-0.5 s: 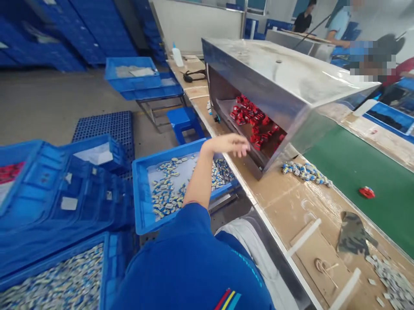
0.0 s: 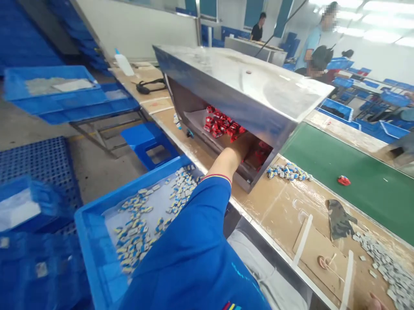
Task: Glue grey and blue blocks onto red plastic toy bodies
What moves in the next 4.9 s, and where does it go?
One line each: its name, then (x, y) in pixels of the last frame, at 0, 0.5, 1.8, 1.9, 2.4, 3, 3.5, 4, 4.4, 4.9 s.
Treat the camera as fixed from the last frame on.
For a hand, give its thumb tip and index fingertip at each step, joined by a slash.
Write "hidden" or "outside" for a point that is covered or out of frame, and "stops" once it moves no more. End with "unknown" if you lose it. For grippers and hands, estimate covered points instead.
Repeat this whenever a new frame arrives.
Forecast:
red plastic toy body: hidden (244, 175) (311, 257) (310, 256) (311, 258) (309, 260) (310, 259) (310, 258) (309, 252) (312, 249)
cotton swab: (334, 272) (334, 272) (341, 267) (340, 267) (346, 265) (344, 273) (329, 265) (332, 265) (338, 266) (339, 268)

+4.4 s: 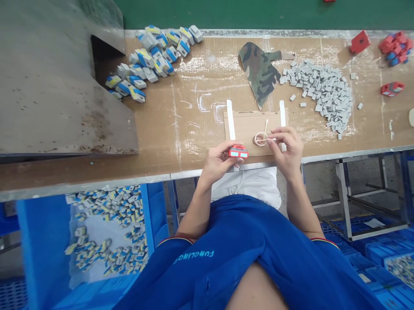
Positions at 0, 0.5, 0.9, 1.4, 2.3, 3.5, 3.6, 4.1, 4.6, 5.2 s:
red plastic toy body: (238, 152) (235, 151) (234, 152) (238, 159) (239, 157) (240, 160) (239, 160) (241, 162) stops
small grey block: hidden hidden (303, 104) (268, 161) (246, 160) (246, 164) (245, 164) (245, 168) stops
left hand: (244, 160)/(242, 146) (241, 160)/(241, 143) (239, 160)/(240, 142) (243, 170)/(238, 154) (245, 171)/(244, 153) (245, 169)/(246, 156) (245, 169)/(246, 156) (244, 173)/(247, 154) stops
right hand: (268, 139)/(268, 140) (305, 106)/(303, 101) (304, 105)/(298, 105) (269, 161)/(273, 149) (247, 161)/(246, 164) (243, 162)/(247, 169) (243, 161)/(247, 168) (245, 169)/(247, 172) (245, 169)/(249, 174) (248, 169)/(249, 175)

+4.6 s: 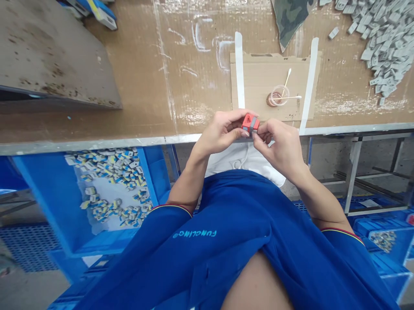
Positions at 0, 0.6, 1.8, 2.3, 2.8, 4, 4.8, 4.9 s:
red plastic toy body: (250, 124) (252, 125) (251, 128) (249, 126) (246, 123) (243, 130) (250, 128) (251, 129)
small grey block: (254, 132) (256, 132) (255, 137) (252, 136) (248, 136) (261, 143) (255, 135) (255, 136)
left hand: (254, 138)/(259, 123) (255, 137)/(261, 120) (254, 143)/(261, 121) (254, 138)/(256, 127) (246, 133)/(257, 115) (239, 140)/(242, 121) (253, 144)/(256, 121) (253, 144)/(256, 121)
right hand: (254, 136)/(259, 142) (258, 135)/(258, 142) (256, 138)/(256, 144) (253, 138)/(256, 145) (251, 140)/(249, 142) (259, 146)/(257, 148) (256, 136)/(257, 142) (256, 137)/(259, 146)

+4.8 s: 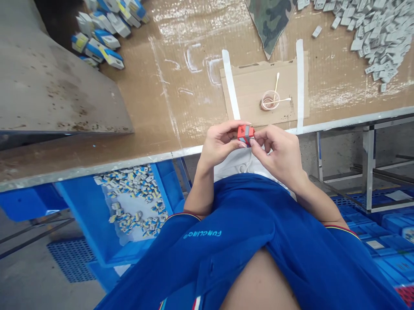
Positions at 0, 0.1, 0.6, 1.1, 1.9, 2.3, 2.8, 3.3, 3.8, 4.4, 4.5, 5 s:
red plastic toy body: (246, 134) (246, 135) (253, 128) (251, 124) (251, 125) stops
cotton swab: (278, 102) (278, 102) (278, 102) (276, 98) (286, 96) (288, 95) (272, 114) (268, 120) (267, 119) (272, 122) stops
small grey block: (251, 140) (252, 141) (258, 134) (254, 124) stops
left hand: (250, 149)/(250, 126) (250, 149)/(251, 127) (259, 142)/(258, 116) (256, 138)/(256, 115) (257, 138)/(255, 116) (258, 138)/(256, 116) (257, 139)/(257, 117) stops
right hand: (253, 141)/(254, 146) (252, 142)/(256, 150) (280, 125)/(284, 131) (279, 98)/(277, 100) (294, 88)/(300, 97) (296, 87)/(300, 95) (274, 115)/(281, 114) (266, 123)/(275, 118) (267, 123)/(272, 120) (273, 124)/(275, 127) (273, 125)/(275, 127) (271, 123)/(272, 126)

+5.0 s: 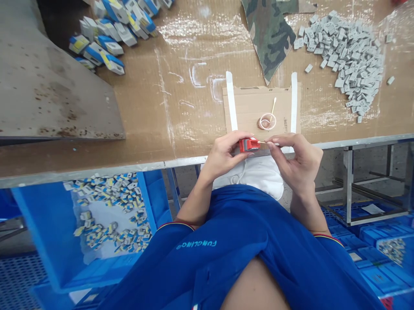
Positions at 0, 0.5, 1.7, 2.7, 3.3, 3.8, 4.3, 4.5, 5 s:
red plastic toy body: (249, 145) (248, 145) (241, 144) (248, 151) (247, 152) (247, 153) (195, 146) (165, 152) (123, 179)
cotton swab: (268, 143) (263, 145) (276, 121) stops
blue, yellow and grey block: (113, 64) (113, 64) (113, 64) (113, 64) (113, 64) (113, 64) (113, 64) (113, 64) (130, 67)
left hand: (254, 156)/(255, 138) (254, 155)/(255, 138) (238, 154)/(244, 131) (248, 159)/(257, 143) (247, 159)/(258, 145) (247, 160)/(257, 146) (202, 157)/(196, 136) (169, 163)/(164, 142) (122, 192)/(124, 162)
right hand: (268, 145)/(269, 147) (263, 149)/(266, 148) (243, 155)/(246, 134) (253, 156)/(248, 144) (252, 157)/(247, 148) (254, 157)/(248, 149) (203, 147)/(197, 130) (143, 92)/(132, 77) (130, 77)/(123, 69)

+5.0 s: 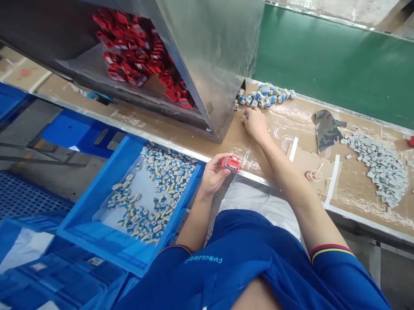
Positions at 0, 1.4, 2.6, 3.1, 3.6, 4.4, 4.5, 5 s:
red plastic toy body: (231, 164) (294, 181) (295, 183) (298, 202) (299, 211) (285, 205) (286, 205) (288, 206)
small grey block: hidden hidden (299, 181) (300, 198) (300, 207) (286, 201) (287, 201) (289, 202)
blue, yellow and grey block: (246, 115) (313, 187) (305, 179) (301, 193) (301, 202) (286, 197) (287, 198) (290, 199)
left hand: (232, 170)/(232, 156) (295, 190)/(298, 173) (300, 187)/(298, 172) (297, 208)/(303, 189) (298, 216)/(302, 199) (283, 207)/(285, 195) (284, 208)/(285, 195) (286, 210)/(289, 195)
right hand: (244, 119)/(242, 115) (311, 193)/(319, 176) (293, 188)/(311, 169) (295, 208)/(303, 189) (297, 216)/(307, 201) (287, 208)/(290, 197) (288, 208)/(290, 197) (291, 208)/(295, 197)

